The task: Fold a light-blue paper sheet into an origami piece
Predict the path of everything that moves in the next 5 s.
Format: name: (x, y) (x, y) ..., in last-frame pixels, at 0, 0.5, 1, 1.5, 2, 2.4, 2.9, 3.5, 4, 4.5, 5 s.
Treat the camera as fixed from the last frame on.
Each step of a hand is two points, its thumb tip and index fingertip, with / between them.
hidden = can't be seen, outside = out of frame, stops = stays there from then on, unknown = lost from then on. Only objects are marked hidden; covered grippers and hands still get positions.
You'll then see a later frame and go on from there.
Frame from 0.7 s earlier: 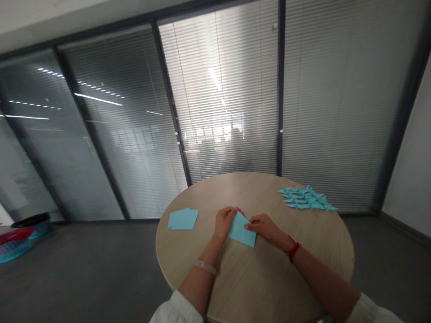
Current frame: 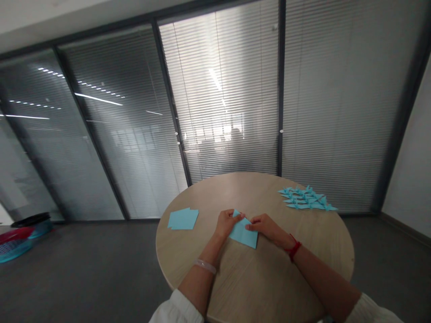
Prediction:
partly folded light-blue paper sheet: (244, 231) (245, 231) (244, 231) (244, 231) (243, 228) (242, 227) (243, 226) (247, 222) (249, 221) (251, 221) (245, 220)
left hand: (246, 215)/(241, 220) (248, 220)/(239, 222) (247, 220)/(237, 223) (247, 219)/(237, 222) (244, 215)/(237, 219) (244, 216)/(240, 210) (241, 211)/(238, 211) (239, 209)/(241, 212) (238, 207)/(242, 211) (239, 207)/(244, 213) (244, 215)/(244, 221)
right hand: (246, 227)/(250, 232) (246, 226)/(251, 232) (247, 223)/(248, 225) (248, 222)/(248, 226) (248, 222)/(249, 225) (249, 222)/(249, 225) (249, 218)/(249, 221) (253, 213)/(253, 215) (256, 209)/(255, 212) (258, 208)/(257, 212) (255, 210)/(249, 201)

